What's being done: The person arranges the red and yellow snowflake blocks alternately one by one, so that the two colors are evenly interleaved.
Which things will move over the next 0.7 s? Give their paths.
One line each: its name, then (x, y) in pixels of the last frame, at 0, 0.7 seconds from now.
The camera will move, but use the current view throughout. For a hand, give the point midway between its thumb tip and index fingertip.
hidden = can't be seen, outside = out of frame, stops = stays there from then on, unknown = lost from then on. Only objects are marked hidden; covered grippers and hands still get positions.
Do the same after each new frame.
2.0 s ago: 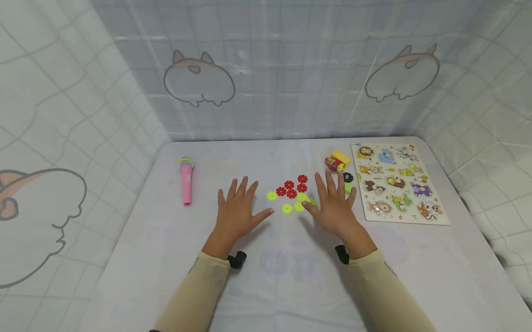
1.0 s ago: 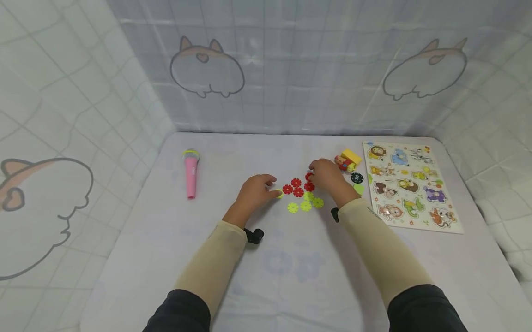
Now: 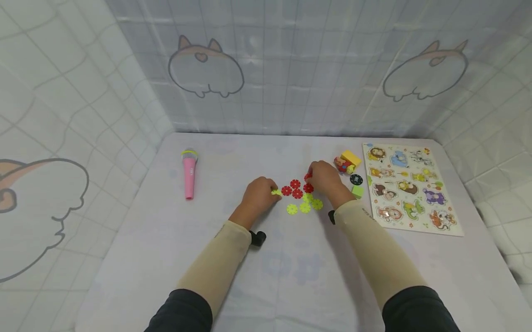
yellow snowflake block: (276, 193) (245, 207)
red snowflake block: (308, 176) (283, 198)
left hand: (271, 195) (235, 207)
right hand: (302, 179) (277, 197)

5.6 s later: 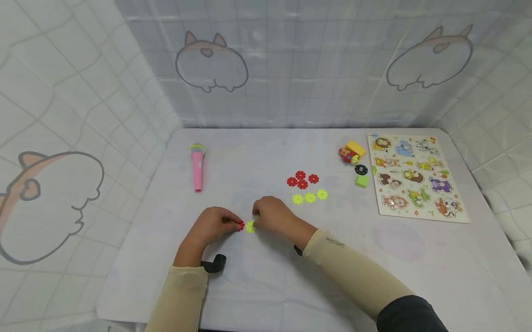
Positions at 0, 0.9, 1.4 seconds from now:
red snowflake block: (313, 179) (313, 178) (297, 192)
left hand: (232, 228) (240, 227) (244, 229)
right hand: (248, 220) (307, 181) (292, 193)

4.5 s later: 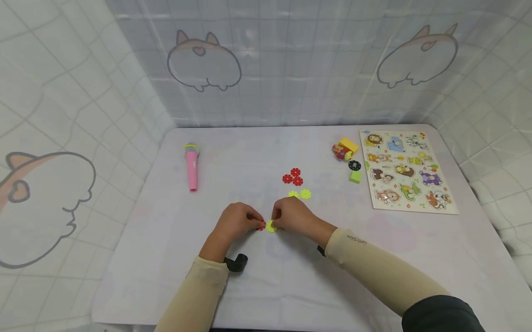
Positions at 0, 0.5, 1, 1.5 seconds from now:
red snowflake block: (287, 179) (287, 179) (286, 179) (308, 189)
left hand: (256, 226) (258, 227) (268, 231) (268, 230)
right hand: (267, 225) (286, 178) (280, 181) (305, 189)

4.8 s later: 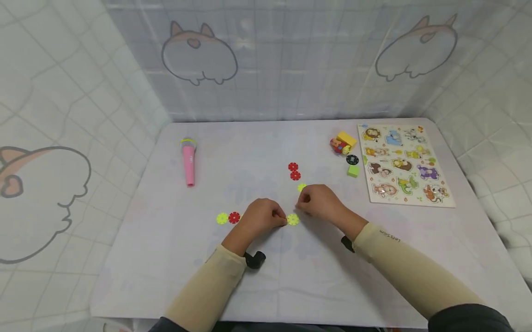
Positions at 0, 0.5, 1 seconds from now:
left hand: (278, 224) (288, 224) (290, 226)
right hand: (292, 207) (290, 169) (283, 168)

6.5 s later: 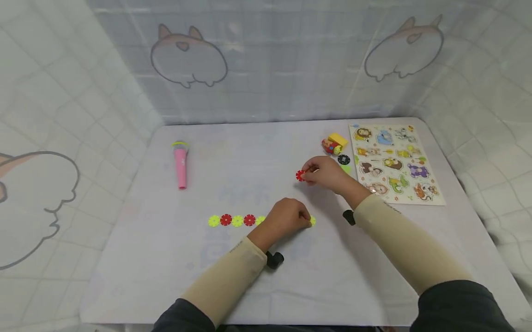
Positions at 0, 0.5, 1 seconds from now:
red snowflake block: (301, 175) (325, 217) (321, 220)
right hand: (297, 176) (321, 217) (317, 221)

